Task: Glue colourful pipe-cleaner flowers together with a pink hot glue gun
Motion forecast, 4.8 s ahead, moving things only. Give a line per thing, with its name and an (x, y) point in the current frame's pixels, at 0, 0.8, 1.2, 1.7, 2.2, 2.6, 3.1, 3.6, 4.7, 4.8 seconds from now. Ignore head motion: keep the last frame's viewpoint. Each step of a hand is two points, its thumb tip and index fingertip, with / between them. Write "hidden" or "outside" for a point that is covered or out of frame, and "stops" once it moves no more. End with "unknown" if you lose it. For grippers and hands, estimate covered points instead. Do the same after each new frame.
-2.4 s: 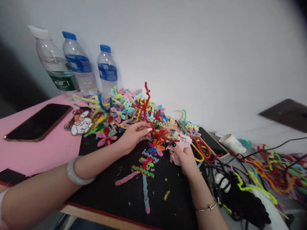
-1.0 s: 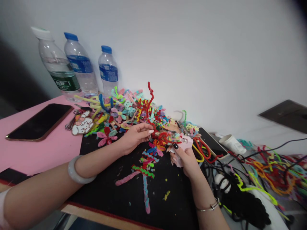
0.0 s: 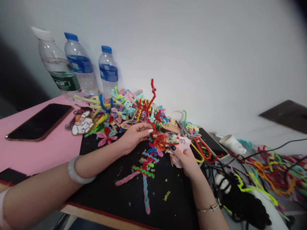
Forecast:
pink hot glue gun: (181, 143) (184, 142) (185, 142) (184, 142) (182, 143) (179, 143) (181, 144) (181, 135) (167, 135) (167, 135)
red pipe cleaner: (149, 106) (148, 107) (149, 107) (149, 107) (151, 107) (149, 107) (148, 107) (148, 106) (188, 150) (187, 149)
left hand: (153, 131)/(152, 129) (154, 133)/(153, 130) (154, 132)/(152, 130) (153, 132)/(152, 130) (154, 131)/(152, 129) (153, 130)/(151, 128) (153, 130)/(152, 128) (152, 130)/(152, 128) (160, 147)/(159, 146) (159, 143)/(158, 141)
right hand: (172, 147)/(171, 152) (175, 144)/(170, 149) (175, 145)/(171, 149) (175, 145)/(170, 149) (173, 146)/(173, 153) (169, 147)/(169, 152) (170, 147)/(168, 150) (177, 142)/(178, 134) (170, 146)/(170, 148) (169, 146)/(169, 148)

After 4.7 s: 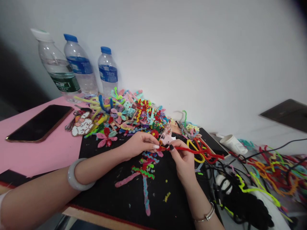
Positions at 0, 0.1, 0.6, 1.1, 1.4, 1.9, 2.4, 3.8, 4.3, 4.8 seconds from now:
red pipe cleaner: (188, 150) (188, 150) (185, 152) (186, 155) (185, 156) (183, 155) (187, 147) (183, 151) (184, 149) (184, 143)
left hand: (160, 148)/(160, 147) (159, 144)/(158, 142) (156, 138)/(154, 136) (157, 137)/(155, 136) (157, 138)/(155, 136) (158, 138)/(155, 137) (157, 138)/(155, 138) (157, 139)/(156, 137) (158, 139)/(157, 136) (159, 141)/(159, 136)
right hand: (171, 146)/(170, 149) (169, 146)/(169, 149) (165, 148)/(163, 145) (165, 149)/(162, 147) (164, 150)/(160, 149) (163, 150)/(159, 149) (168, 147)/(166, 146) (165, 149)/(161, 148) (167, 148)/(163, 146) (168, 146)/(166, 144)

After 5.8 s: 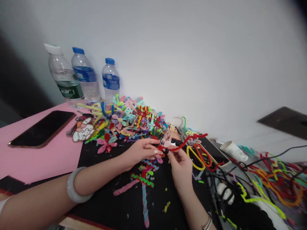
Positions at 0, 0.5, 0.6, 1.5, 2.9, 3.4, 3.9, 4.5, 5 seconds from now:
red pipe cleaner: (183, 145) (185, 146) (185, 146) (183, 144) (184, 154) (183, 144) (184, 150) (185, 149) (182, 149)
left hand: (161, 151)/(161, 143) (161, 156)/(162, 146) (160, 151)/(161, 145) (160, 153)/(157, 154) (158, 152)/(157, 153) (159, 156)/(156, 162) (161, 155)/(155, 156) stops
right hand: (168, 151)/(167, 148) (171, 150)/(170, 148) (171, 150)/(170, 148) (167, 152)/(166, 151) (164, 152)/(162, 153) (169, 152)/(168, 158) (168, 154)/(168, 163) (167, 152)/(166, 161) (164, 156)/(163, 163)

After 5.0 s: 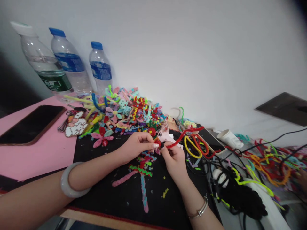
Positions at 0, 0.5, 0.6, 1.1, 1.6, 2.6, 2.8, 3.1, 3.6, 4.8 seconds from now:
red pipe cleaner: (180, 139) (178, 138) (178, 137) (178, 137) (176, 136) (176, 135) (176, 136) (171, 136) (171, 135) (167, 132)
left hand: (158, 146)/(153, 147) (159, 145)/(154, 148) (159, 147)/(155, 148) (159, 150)/(160, 147) (157, 146)/(155, 150) (157, 149)/(148, 149) (156, 148)/(157, 139) (155, 149)/(160, 145) (157, 152)/(160, 150) (159, 151)/(158, 144)
right hand: (162, 146)/(161, 153) (161, 146)/(161, 154) (162, 145)/(162, 154) (166, 143)/(166, 153) (163, 143)/(163, 154) (163, 144)/(163, 155) (165, 144)/(168, 154) stops

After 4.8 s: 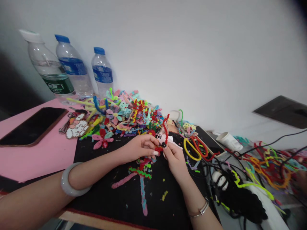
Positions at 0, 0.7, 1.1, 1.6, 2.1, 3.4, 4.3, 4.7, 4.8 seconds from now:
pink hot glue gun: (164, 138) (165, 138) (169, 138) (186, 140) (181, 141) stops
red pipe cleaner: (166, 134) (158, 123) (156, 120) (150, 120) (149, 118) (149, 116) stops
left hand: (159, 153)/(158, 146) (153, 137)/(152, 132) (152, 137)/(151, 131) (148, 132)/(148, 127) (147, 132)/(148, 128) (150, 133)/(149, 130) (149, 132)/(148, 129) stops
right hand: (164, 145)/(166, 156) (172, 146)/(173, 135) (172, 147)/(172, 137) (175, 142)/(175, 137) (171, 144)/(170, 148) (171, 143)/(169, 152) stops

